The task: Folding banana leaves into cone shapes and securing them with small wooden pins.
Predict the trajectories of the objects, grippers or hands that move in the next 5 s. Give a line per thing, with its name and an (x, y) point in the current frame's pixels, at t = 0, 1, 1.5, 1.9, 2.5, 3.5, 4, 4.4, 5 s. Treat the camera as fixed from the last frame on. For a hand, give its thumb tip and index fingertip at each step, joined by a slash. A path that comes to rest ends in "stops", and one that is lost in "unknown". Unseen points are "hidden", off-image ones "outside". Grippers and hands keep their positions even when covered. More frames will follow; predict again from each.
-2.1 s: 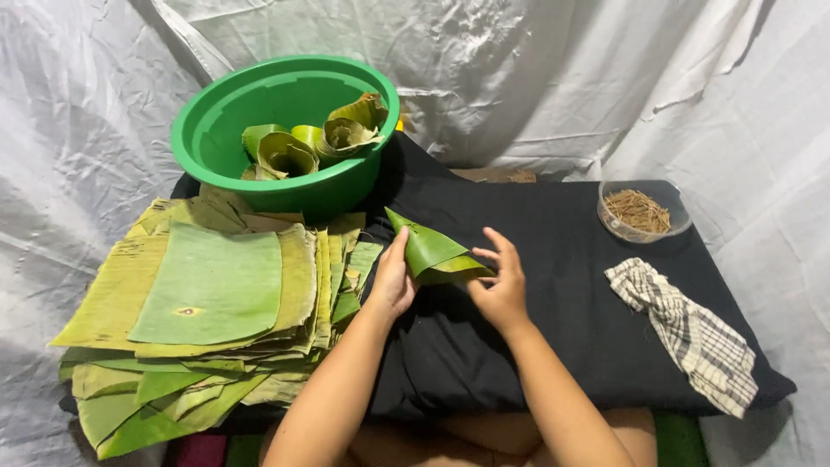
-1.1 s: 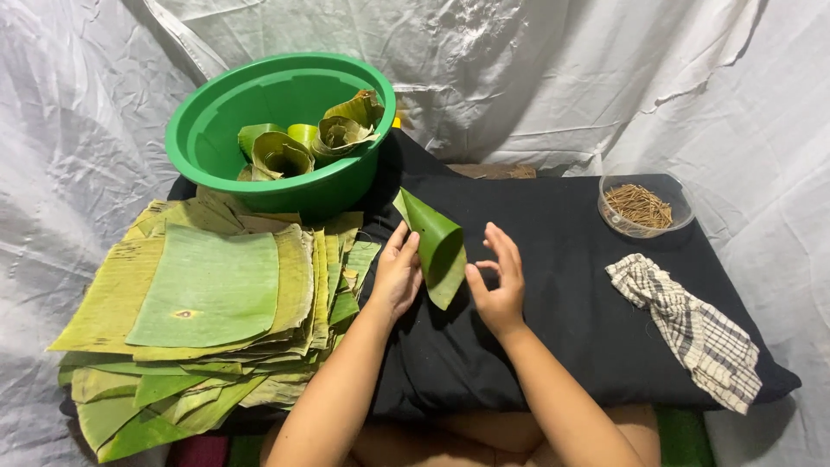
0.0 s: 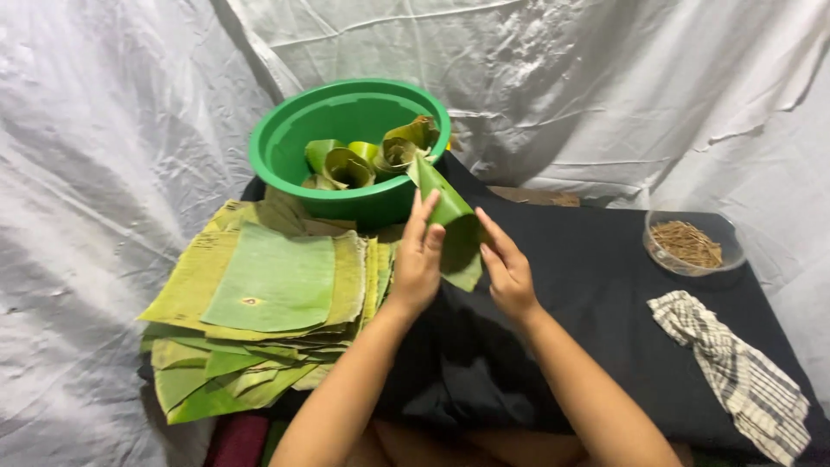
rolled banana leaf cone: (449, 221) (349, 169) stops
green banana leaf piece with a yellow-brown spot: (275, 279) (275, 279) (280, 268) (274, 263) (512, 305) (592, 344) stops
white checkered cloth: (735, 372) (735, 372) (735, 372) (735, 372) (735, 372) (723, 324) (506, 322) (581, 315) (527, 344)
left hand: (441, 227)/(438, 191) (321, 220)/(319, 205) (257, 291)/(234, 273) (255, 287)/(250, 281) (454, 328)/(458, 305) (496, 369)/(486, 310) (492, 372)/(476, 314) (493, 377)/(480, 312) (493, 381)/(479, 318)
right hand: (481, 246)/(477, 213) (387, 194)/(378, 181) (332, 282)/(341, 256) (330, 274)/(324, 260) (597, 323)/(569, 292) (735, 339)/(717, 315) (487, 321)/(488, 292) (579, 314)/(577, 298) (516, 338)/(513, 314)

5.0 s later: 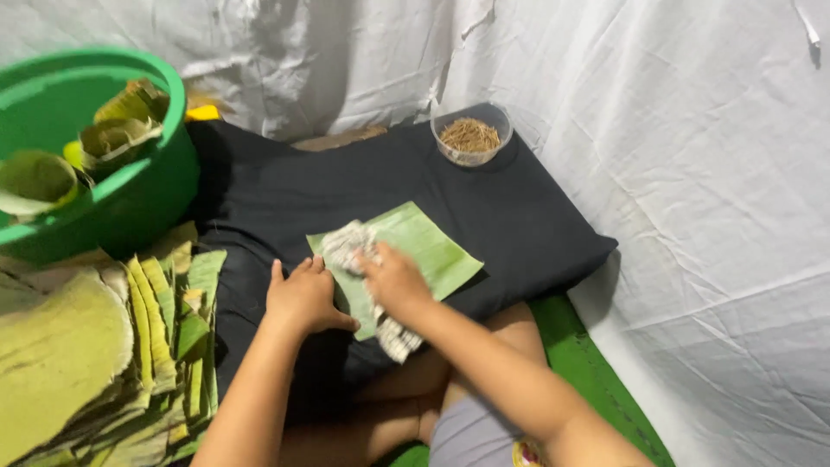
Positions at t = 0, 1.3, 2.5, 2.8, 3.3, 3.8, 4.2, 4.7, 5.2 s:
green banana leaf piece with a yellow-brown spot: (409, 259) (371, 221) (359, 243) stops
white checkered cloth: (367, 279) (511, 237) (404, 232) (346, 256) (412, 225) (419, 248) (364, 274) (421, 216) (387, 261)
left hand: (358, 327)/(326, 276) (300, 225)/(281, 195) (370, 312)/(330, 260) (373, 317)/(332, 261) (365, 315)/(332, 256) stops
right hand: (369, 277)/(356, 257) (450, 130)/(441, 116) (416, 229)/(411, 200) (338, 267)/(321, 239) (400, 217)/(393, 205) (407, 244)/(407, 236) (352, 266)/(342, 253) (410, 202)/(404, 188) (373, 247)/(366, 228)

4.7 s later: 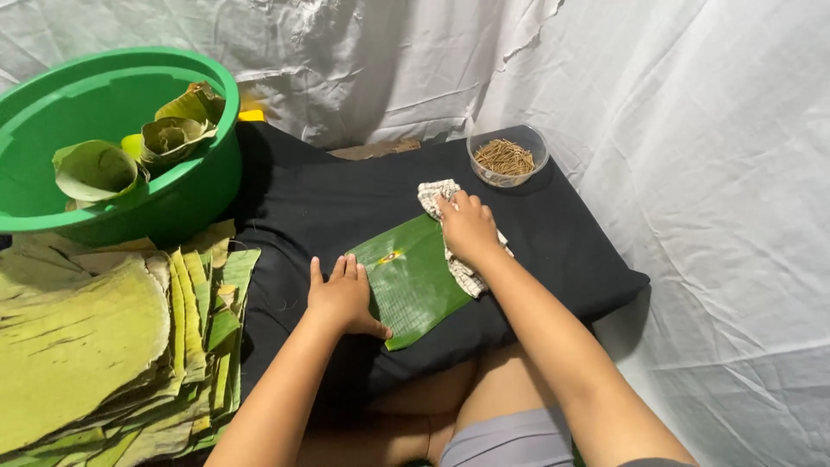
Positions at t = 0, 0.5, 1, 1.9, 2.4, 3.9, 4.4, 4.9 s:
green banana leaf piece with a yellow-brown spot: (410, 278) (410, 278) (410, 278) (385, 238) (420, 299) (413, 293) (418, 288) (418, 286)
white checkered cloth: (458, 236) (419, 279) (535, 231) (551, 249) stops
left hand: (388, 335)/(358, 267) (389, 333)/(362, 267) (389, 300)/(362, 267) (321, 244)/(332, 242) (369, 298)/(371, 313) (396, 300)/(382, 245) (386, 271)/(385, 236) (367, 257)/(376, 244)
right hand: (444, 218)/(439, 203) (403, 260)/(396, 240) (510, 239)/(509, 225) (468, 211)/(468, 196) (487, 298)/(475, 291) (538, 294)/(529, 318) (499, 298)/(495, 297) (492, 281)/(503, 256)

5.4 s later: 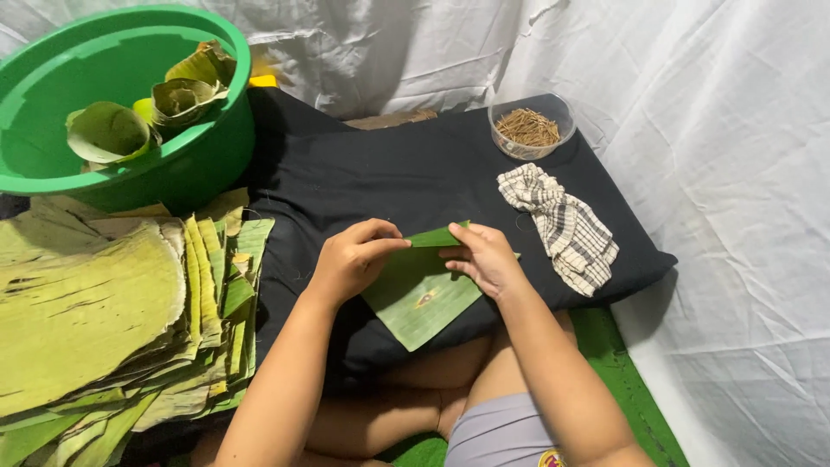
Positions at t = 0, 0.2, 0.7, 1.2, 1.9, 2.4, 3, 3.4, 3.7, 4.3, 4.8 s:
green banana leaf piece with a yellow-brown spot: (424, 282) (435, 272) (440, 256) (451, 251) (450, 229) (445, 215) (436, 262) (438, 279) (439, 266) (460, 240) (445, 248)
left hand: (387, 239)/(401, 247) (376, 254)/(382, 231) (384, 243)/(390, 221) (375, 220)/(383, 207) (431, 292)/(422, 216) (405, 242)/(410, 201) (383, 246)/(394, 223) (403, 252)/(410, 241) (389, 254)/(403, 222) (409, 275)/(420, 224) (397, 238)/(410, 223)
right hand: (454, 226)/(448, 233) (453, 234)/(452, 235) (439, 256)/(446, 249) (440, 275)/(439, 260) (432, 274)/(426, 265) (467, 245)/(479, 211) (490, 228)/(492, 223) (463, 233)/(461, 244) (428, 262)/(433, 263) (428, 259)/(432, 261) (549, 196)/(492, 228)

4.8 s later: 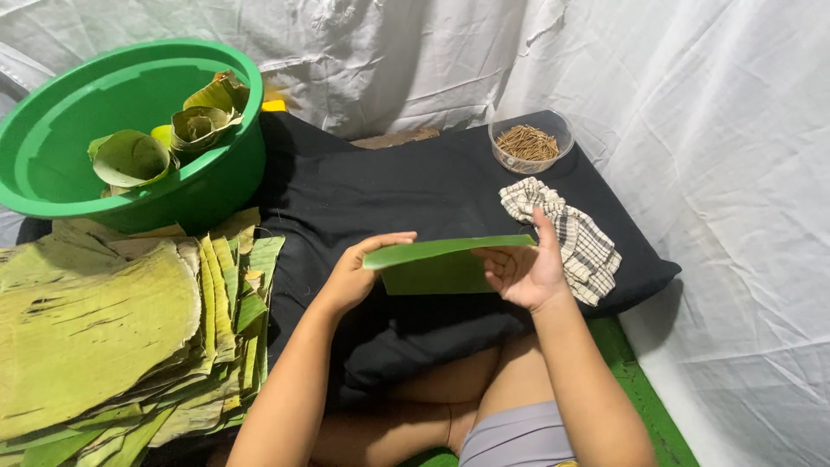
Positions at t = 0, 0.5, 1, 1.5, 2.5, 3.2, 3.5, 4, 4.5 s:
green banana leaf piece with a yellow-brown spot: (445, 263) (443, 258) (438, 261) (453, 288) (447, 276) (444, 256) (440, 255) (418, 217) (429, 227)
left hand: (397, 254)/(410, 240) (403, 252)/(398, 293) (428, 287)/(443, 247) (424, 314)/(427, 281) (419, 281)/(437, 291) (406, 262)/(433, 279) (398, 252)/(438, 284) (371, 233)/(419, 263) (385, 238)/(422, 238)
right hand: (545, 210)/(490, 243) (451, 249)/(455, 259) (440, 277)/(441, 291) (461, 307)/(480, 323) (447, 306)/(440, 301) (441, 284)/(447, 279) (445, 296)/(438, 284) (423, 281)/(473, 193) (395, 289)/(420, 232)

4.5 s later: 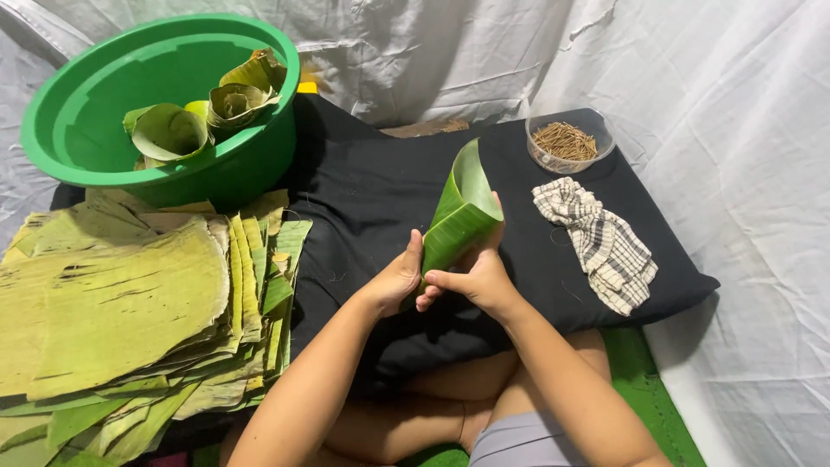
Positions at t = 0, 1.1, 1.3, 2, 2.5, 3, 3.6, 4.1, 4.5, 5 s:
green banana leaf piece with a yellow-brown spot: (458, 219) (489, 206) (476, 204) (499, 134) (512, 97) (513, 100) (511, 102) (512, 99) (510, 101) (503, 102)
left hand: (411, 226)/(447, 230) (453, 276)/(449, 246) (451, 267)/(449, 246) (498, 202)/(485, 181) (530, 155)/(516, 144) stops
right hand: (420, 279)/(448, 223) (455, 261)/(471, 226) (464, 256)/(531, 184) (504, 210)/(512, 190) (563, 166)/(558, 163) (568, 161)/(556, 159) (559, 144)/(555, 143) (544, 163)/(544, 151) (551, 143)/(549, 138) (541, 135)/(545, 126)

